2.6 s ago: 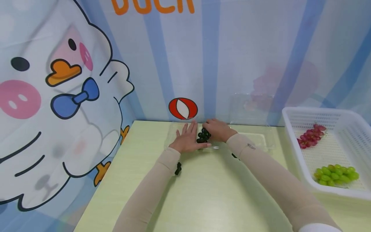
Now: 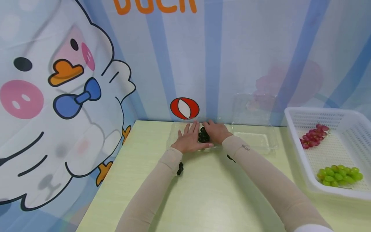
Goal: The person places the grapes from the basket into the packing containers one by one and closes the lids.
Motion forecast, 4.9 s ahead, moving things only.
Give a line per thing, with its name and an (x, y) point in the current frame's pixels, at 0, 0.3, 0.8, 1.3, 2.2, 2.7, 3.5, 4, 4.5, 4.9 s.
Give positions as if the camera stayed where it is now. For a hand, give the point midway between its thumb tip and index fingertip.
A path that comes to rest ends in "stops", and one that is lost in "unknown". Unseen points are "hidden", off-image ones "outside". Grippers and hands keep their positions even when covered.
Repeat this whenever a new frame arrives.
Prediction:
right hand: (203, 131) (203, 133) (202, 134) (204, 131) (207, 131) (219, 125) (240, 114) (256, 110) (274, 107) (287, 111)

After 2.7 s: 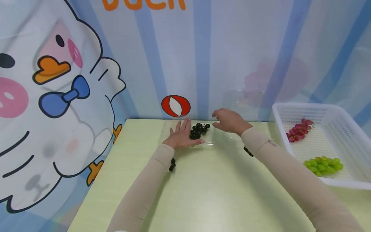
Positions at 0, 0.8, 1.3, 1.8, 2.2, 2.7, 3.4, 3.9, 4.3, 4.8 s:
right hand: (210, 121) (230, 110) (245, 106) (262, 102) (275, 107) (278, 112) (282, 116) (283, 121) (285, 124) (284, 127)

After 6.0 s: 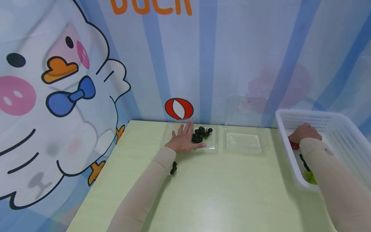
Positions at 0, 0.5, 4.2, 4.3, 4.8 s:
red grape bunch: (296, 144) (296, 144) (305, 133) (306, 132) (309, 132)
right hand: (288, 133) (288, 131) (293, 142) (295, 141) (299, 139)

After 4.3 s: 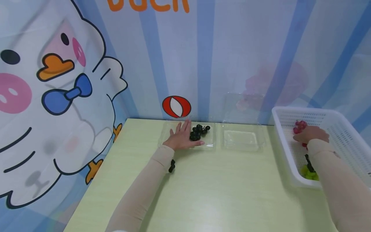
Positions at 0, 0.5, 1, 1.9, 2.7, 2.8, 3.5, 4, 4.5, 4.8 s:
red grape bunch: (301, 129) (304, 128) (305, 126) (308, 125) (308, 125) (308, 125) (309, 125) (310, 125) (311, 123) (311, 122)
right hand: (291, 138) (294, 135) (300, 128) (300, 130) (296, 134) (296, 133) (296, 133) (297, 133) (298, 132) (298, 129)

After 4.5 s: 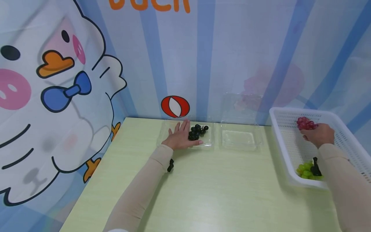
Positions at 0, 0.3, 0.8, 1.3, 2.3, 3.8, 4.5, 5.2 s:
red grape bunch: (307, 124) (307, 123) (309, 121) (308, 121) (305, 117) (289, 109) (277, 111) (268, 112)
right hand: (294, 132) (294, 130) (296, 128) (297, 127) (294, 121) (277, 114) (267, 116) (259, 117)

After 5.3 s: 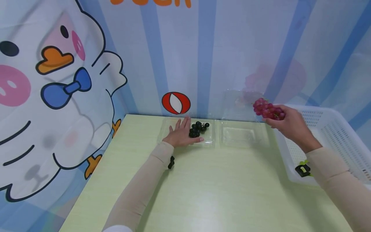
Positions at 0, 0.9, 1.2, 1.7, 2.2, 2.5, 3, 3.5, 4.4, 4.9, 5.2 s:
red grape bunch: (268, 110) (260, 113) (257, 113) (247, 116) (240, 118) (237, 119) (231, 119) (226, 119) (217, 120) (212, 119) (212, 119)
right hand: (260, 115) (252, 118) (248, 119) (239, 120) (234, 122) (230, 122) (224, 122) (220, 122) (212, 123) (208, 122) (208, 122)

